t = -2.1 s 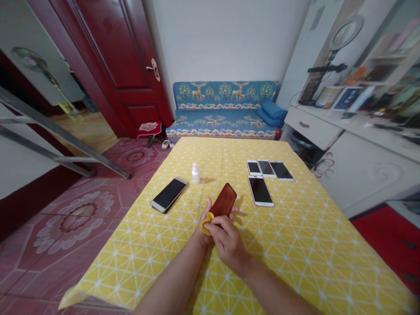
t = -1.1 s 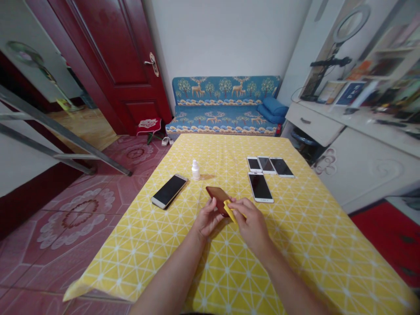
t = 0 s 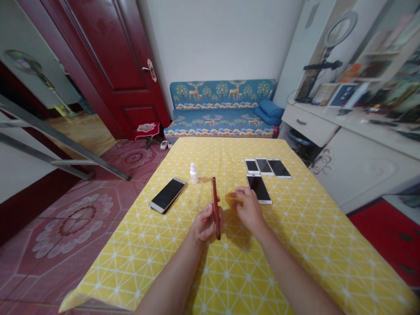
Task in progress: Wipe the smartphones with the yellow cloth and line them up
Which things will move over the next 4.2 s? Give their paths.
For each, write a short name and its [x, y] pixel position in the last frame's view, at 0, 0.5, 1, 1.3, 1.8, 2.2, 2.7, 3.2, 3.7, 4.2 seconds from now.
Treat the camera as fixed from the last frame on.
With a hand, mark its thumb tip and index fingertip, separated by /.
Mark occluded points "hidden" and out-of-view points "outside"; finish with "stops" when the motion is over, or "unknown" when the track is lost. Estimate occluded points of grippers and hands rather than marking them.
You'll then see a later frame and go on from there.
smartphone in red-brown case: [216, 208] [216, 213] [280, 192] [279, 192] [275, 188] stops
yellow cloth: [232, 199] [238, 210] [238, 210] [238, 210] [238, 210] [238, 210] [232, 208] [234, 206] [237, 207] [247, 205]
gold smartphone: [167, 194] [167, 194] [167, 194] [167, 194] [167, 194] [167, 194] [171, 193] [169, 194] [188, 190] [219, 194]
left hand: [215, 206]/[218, 202] [215, 215]/[220, 203] [212, 200]/[223, 192] [212, 200]/[222, 192] [213, 201]/[223, 194] [208, 198]/[207, 192] [174, 198]/[162, 185] [178, 201]/[159, 192] [192, 191]/[192, 192] [220, 201]/[227, 197]
right hand: [235, 196]/[231, 194] [226, 218]/[223, 223] [287, 198]/[291, 201] [286, 198]/[289, 200] [283, 202]/[285, 197] [251, 208]/[247, 202] [234, 225]/[228, 207] [239, 216]/[232, 208] [241, 215]/[234, 209] [249, 206]/[247, 203]

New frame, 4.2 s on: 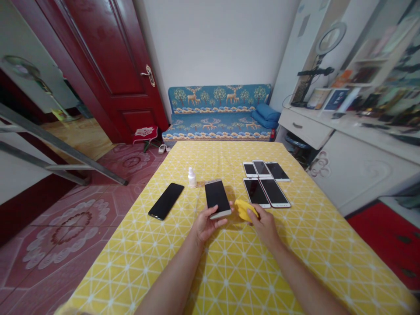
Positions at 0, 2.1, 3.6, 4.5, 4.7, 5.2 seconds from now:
yellow cloth: [245, 210] [208, 223] hidden [235, 214] [236, 200] [214, 201]
gold smartphone: [217, 199] hidden [242, 228] [206, 203] [213, 203] [223, 212]
right hand: [248, 211]/[245, 208] [225, 234]/[208, 229] [229, 246]/[215, 242] [245, 209]/[240, 206] [244, 210]/[240, 201] [225, 213]/[212, 204]

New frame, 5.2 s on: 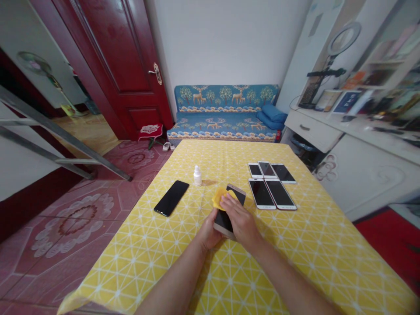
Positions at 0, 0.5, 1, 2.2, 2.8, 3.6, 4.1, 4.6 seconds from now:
yellow cloth: [222, 199] [234, 191] [213, 219] [242, 191] [223, 207] [216, 222] [229, 209] [223, 226]
gold smartphone: [229, 211] [226, 209] [221, 203] [229, 216] [221, 200] [214, 199] [218, 204] [230, 205]
left hand: [219, 206]/[231, 209] [216, 203]/[234, 205] [213, 204]/[228, 203] [230, 213]/[235, 209] [219, 210]/[222, 207] [215, 207]/[216, 203] [217, 206]/[223, 201] [227, 215]/[226, 201]
right hand: [230, 212]/[218, 202] [246, 208]/[232, 195] [229, 238]/[210, 224] [249, 196]/[244, 186] [234, 225]/[223, 212] [229, 241]/[213, 234] [239, 222]/[233, 210] [232, 229]/[226, 224]

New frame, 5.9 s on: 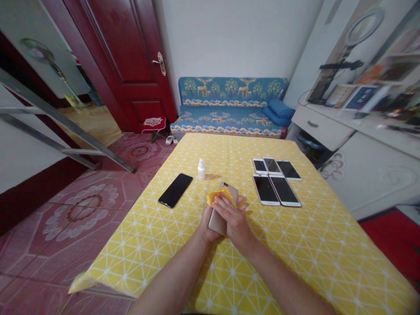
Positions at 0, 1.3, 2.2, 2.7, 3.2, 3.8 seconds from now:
yellow cloth: [219, 197] [238, 206] [246, 212] [246, 212] [246, 212] [242, 210]
gold smartphone: [222, 210] [212, 199] [309, 192] [308, 196] [306, 193] [305, 192]
left hand: [220, 200]/[229, 198] [206, 193]/[218, 186] [232, 204]/[237, 196] [231, 201]/[237, 198] [231, 201]/[237, 200] [226, 199]/[228, 195]
right hand: [225, 213]/[211, 203] [247, 217]/[237, 198] [321, 210]/[323, 211] [319, 207]/[322, 210] [314, 204]/[316, 205] [250, 206]/[253, 201]

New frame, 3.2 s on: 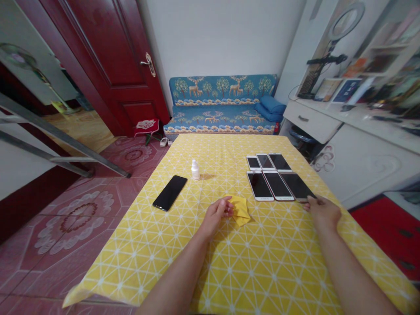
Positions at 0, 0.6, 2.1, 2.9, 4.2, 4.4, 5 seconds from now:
yellow cloth: [240, 210] [237, 208] [249, 200] [249, 198] [224, 198] [218, 212] [221, 206]
black smartphone: [170, 192] [170, 192] [167, 185] [223, 205] [229, 209] [226, 202] [226, 205]
left hand: [225, 200]/[232, 198] [220, 198]/[223, 194] [178, 187]/[169, 187] [211, 197]/[235, 207] [216, 199]/[237, 203] [207, 197]/[234, 208] [207, 196]/[231, 201]
right hand: [306, 197]/[309, 198] [244, 203]/[248, 198] [252, 201]/[251, 199] [255, 199]/[253, 195] [232, 214]/[220, 205] [228, 228]/[214, 219] [229, 222]/[218, 209]

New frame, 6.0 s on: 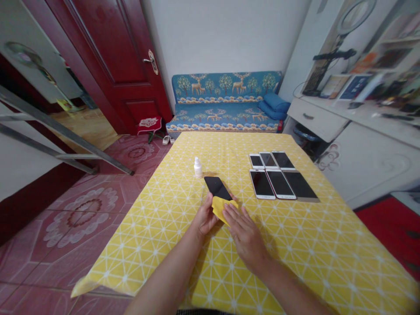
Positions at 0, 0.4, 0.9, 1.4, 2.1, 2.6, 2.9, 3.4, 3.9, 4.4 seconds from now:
yellow cloth: [222, 209] [227, 205] [231, 199] [243, 189] [231, 181] [218, 190] [204, 212] [223, 204] [217, 216] [236, 190]
black smartphone: [219, 193] [218, 194] [224, 201] [229, 209] [219, 203] [223, 203] [220, 198] [215, 200] [220, 199] [228, 210]
left hand: [212, 194]/[227, 195] [212, 193]/[224, 193] [220, 198]/[227, 196] [226, 204]/[231, 192] [224, 205]/[230, 205] [222, 200]/[232, 201] [215, 213]/[217, 205] [207, 192]/[227, 196] [212, 194]/[229, 201] [222, 199]/[238, 210]
right hand: [234, 226]/[223, 210] [240, 222]/[232, 206] [242, 216]/[236, 201] [246, 193]/[241, 185] [233, 193]/[231, 179] [221, 207]/[214, 191] [212, 232]/[199, 216] [232, 222]/[225, 204] [228, 234]/[213, 221] [242, 204]/[234, 192]

